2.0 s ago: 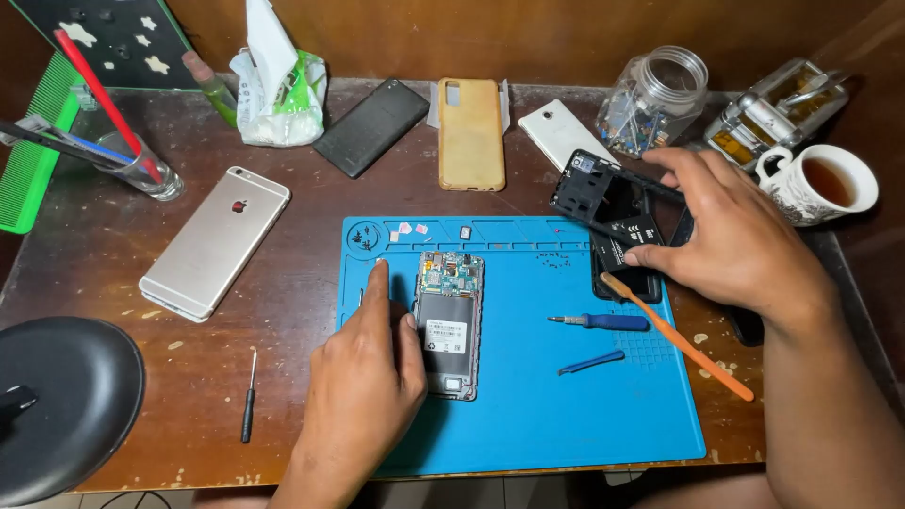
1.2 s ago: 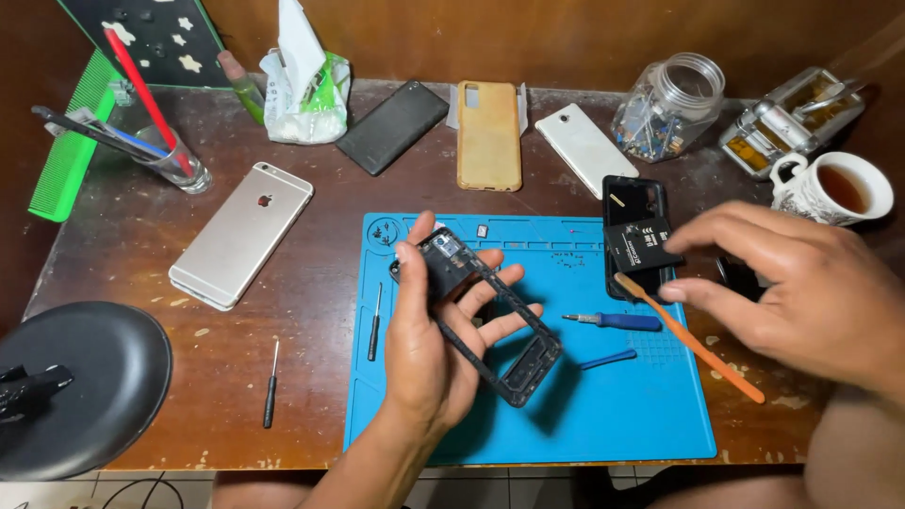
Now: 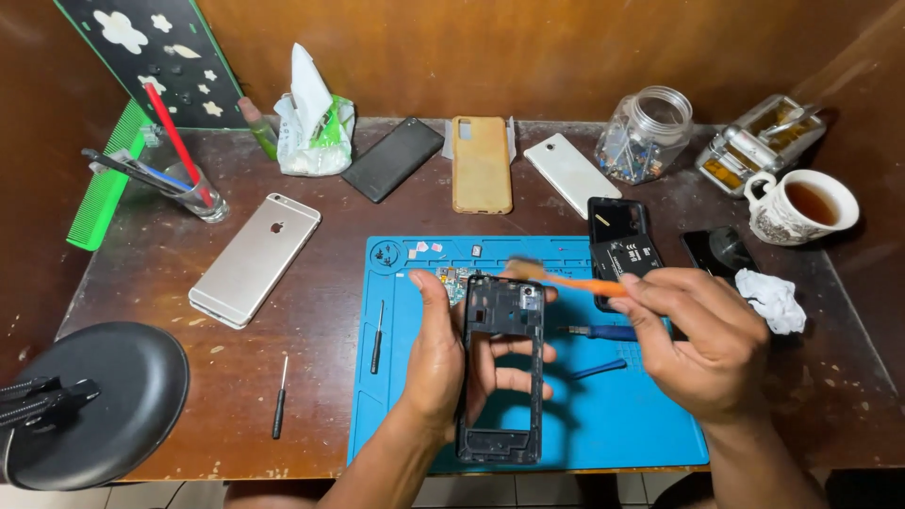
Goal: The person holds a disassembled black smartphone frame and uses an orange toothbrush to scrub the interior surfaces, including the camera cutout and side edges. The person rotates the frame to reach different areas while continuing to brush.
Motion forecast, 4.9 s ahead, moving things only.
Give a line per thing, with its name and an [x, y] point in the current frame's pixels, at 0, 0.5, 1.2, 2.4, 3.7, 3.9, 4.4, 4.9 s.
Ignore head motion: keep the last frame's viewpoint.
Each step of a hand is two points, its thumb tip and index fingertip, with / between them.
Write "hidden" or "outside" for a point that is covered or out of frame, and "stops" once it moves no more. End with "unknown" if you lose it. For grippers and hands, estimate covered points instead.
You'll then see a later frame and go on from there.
black smartphone frame: [503, 370] [512, 360] [497, 352] [503, 350] [487, 341] [473, 336] [428, 318] [405, 315]
orange toothbrush: [597, 287] [580, 306] [606, 275] [560, 346] [583, 301] [572, 311] [570, 322] [544, 336]
left hand: [422, 271]/[548, 289] [435, 268]/[530, 252] [427, 271]/[510, 247] [440, 271]/[510, 245] [413, 284]/[479, 243] [397, 292]/[458, 242] [334, 312]/[382, 242] [299, 329]/[351, 238]
right hand: [616, 294]/[626, 284] [591, 311]/[597, 303] [627, 285]/[635, 277] [579, 354]/[582, 342] [598, 310]/[606, 303] [595, 323]/[597, 314] [597, 329]/[603, 319] [576, 345]/[582, 337]

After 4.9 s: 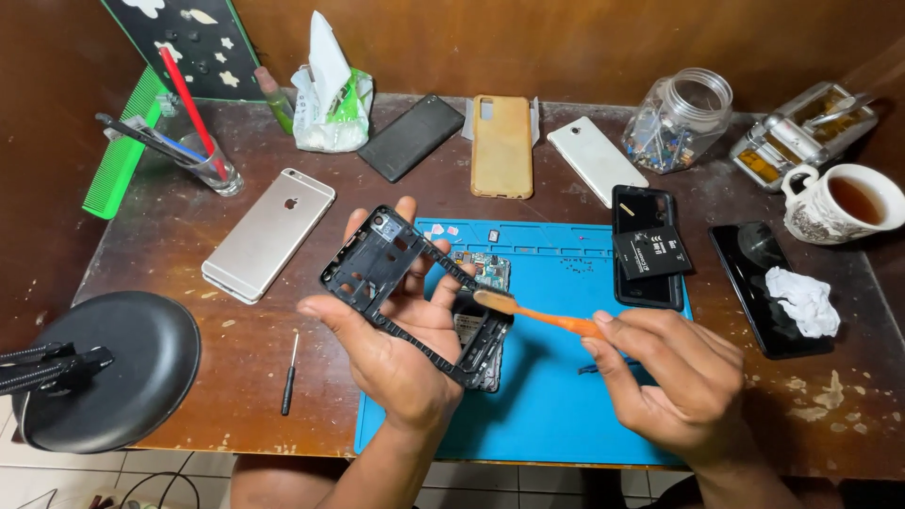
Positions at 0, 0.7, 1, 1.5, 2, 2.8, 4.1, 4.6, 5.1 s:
black smartphone frame: [416, 297] [484, 296] [506, 299] [520, 297] [521, 300] [531, 321] [531, 342] [468, 307] [456, 305]
orange toothbrush: [566, 324] [569, 306] [575, 301] [558, 321] [559, 339] [560, 341] [577, 314] [594, 322] [600, 320]
left hand: [306, 307]/[362, 215] [394, 277]/[440, 221] [413, 269]/[495, 223] [425, 271]/[490, 217] [430, 271]/[494, 218] [444, 269]/[508, 222] [405, 288]/[517, 257] [329, 279]/[441, 227] [308, 289]/[425, 227]
right hand: [592, 334]/[599, 327] [597, 318]/[591, 308] [603, 317]/[600, 310] [588, 339]/[584, 324] [591, 352]/[587, 333] [585, 344]/[581, 331] [612, 327]/[603, 314] [624, 335]/[619, 319] [633, 330]/[632, 321]

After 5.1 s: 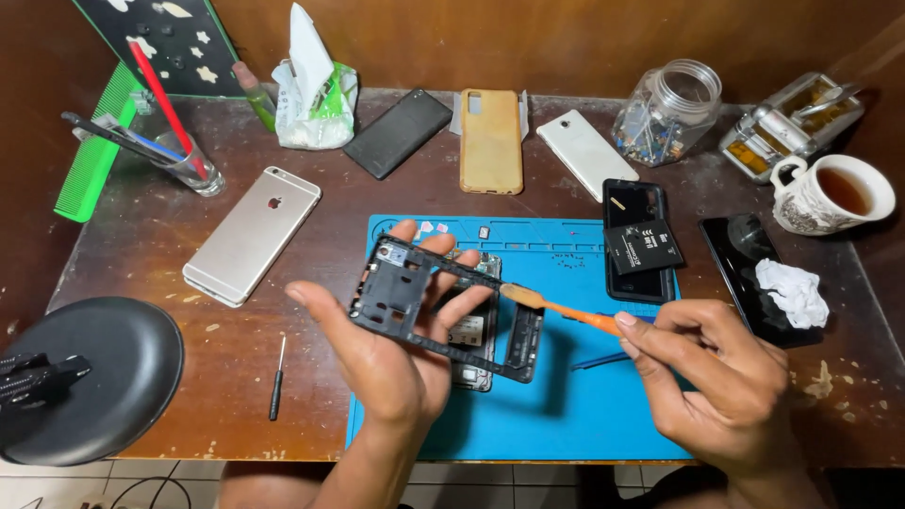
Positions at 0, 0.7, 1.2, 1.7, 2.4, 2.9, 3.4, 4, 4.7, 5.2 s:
black smartphone frame: [447, 308] [451, 307] [434, 297] [534, 345] [534, 385] [540, 373] [534, 372] [524, 365] [521, 363] [530, 368]
orange toothbrush: [594, 321] [598, 317] [610, 311] [606, 269] [620, 318] [603, 311] [593, 316] [578, 320] [603, 306] [595, 312]
left hand: [293, 296]/[414, 229] [300, 300]/[414, 230] [275, 317]/[380, 226] [435, 355]/[483, 297] [500, 311]/[548, 271] [541, 387]/[531, 261] [534, 382]/[521, 260] [469, 316]/[490, 260] [470, 316]/[486, 261] [477, 315]/[499, 262]
right hand: [627, 330]/[626, 321] [628, 326]/[624, 314] [647, 323]/[640, 312] [600, 312]/[596, 312] [640, 334]/[631, 311] [628, 320]/[622, 310] [617, 329]/[611, 319] [603, 335]/[597, 322] [627, 317]/[620, 302] [619, 324]/[612, 311]

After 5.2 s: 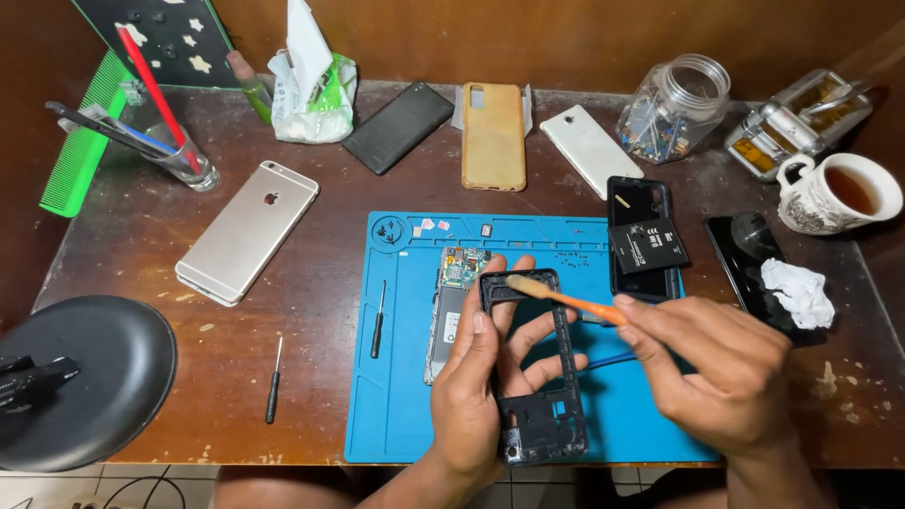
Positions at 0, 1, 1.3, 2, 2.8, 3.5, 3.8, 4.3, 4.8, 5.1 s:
black smartphone frame: [533, 366] [523, 362] [510, 353] [494, 339] [444, 315] [402, 288] [443, 290] [450, 291] [441, 289] [502, 313]
orange toothbrush: [600, 310] [602, 317] [605, 318] [605, 344] [579, 357] [553, 341] [556, 319] [571, 331] [573, 334] [579, 319]
left hand: [479, 312]/[502, 258] [471, 310]/[489, 257] [455, 308]/[466, 252] [444, 298]/[447, 244] [381, 294]/[376, 233] [334, 295]/[369, 231] [376, 297]/[419, 225] [385, 290]/[425, 230] [372, 290]/[418, 251] [439, 305]/[490, 247]
right hand: [624, 322]/[617, 308] [632, 323]/[624, 313] [634, 325]/[624, 311] [636, 351]/[621, 336] [613, 369]/[602, 353] [581, 361]/[572, 336] [586, 339]/[580, 314] [605, 353]/[594, 329] [609, 354]/[598, 330] [611, 340]/[603, 317]

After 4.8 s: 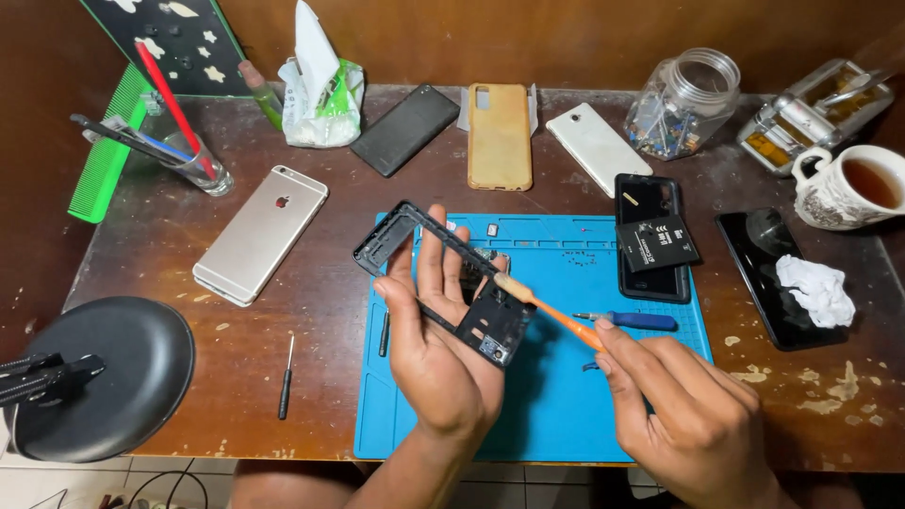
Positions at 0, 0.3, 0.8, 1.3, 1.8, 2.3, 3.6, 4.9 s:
black smartphone frame: [444, 284] [505, 308] [475, 298] [493, 309] [494, 302] [467, 290] [515, 308] [516, 304]
orange toothbrush: [577, 328] [582, 313] [576, 317] [576, 315] [582, 308] [589, 319] [587, 312] [578, 305]
left hand: [376, 286]/[421, 247] [442, 300]/[492, 243] [409, 292]/[465, 228] [430, 307]/[477, 245] [438, 294]/[476, 237] [408, 283]/[461, 220] [459, 298]/[504, 255] [472, 295]/[474, 248]
right hand: [613, 349]/[601, 324] [615, 334]/[606, 311] [612, 337]/[601, 312] [609, 332]/[602, 311] [607, 333]/[599, 306] [615, 346]/[605, 316] [615, 331]/[612, 312] [611, 333]/[592, 307]

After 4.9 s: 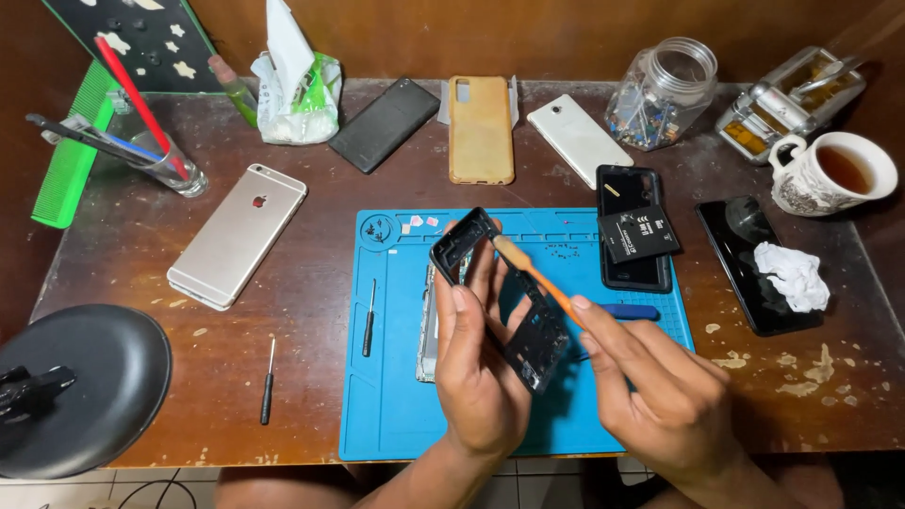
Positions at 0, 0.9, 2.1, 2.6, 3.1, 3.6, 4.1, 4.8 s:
black smartphone frame: [502, 301] [442, 281] [429, 282] [407, 276] [406, 275] [404, 274] [424, 276] [430, 271]
orange toothbrush: [564, 301] [553, 315] [549, 314] [563, 321] [540, 349] [536, 359] [527, 358] [552, 327]
left hand: [457, 294]/[459, 246] [381, 286]/[450, 222] [360, 299]/[444, 225] [339, 303]/[423, 218] [329, 300]/[420, 215] [329, 295]/[421, 213] [346, 292]/[438, 222] [342, 284]/[455, 218]
right hand: [598, 328]/[578, 303] [587, 344]/[568, 314] [594, 335]/[563, 316] [597, 336]/[576, 321] [579, 373]/[556, 345] [568, 381]/[548, 352] [561, 379]/[538, 360] [585, 345]/[573, 330]

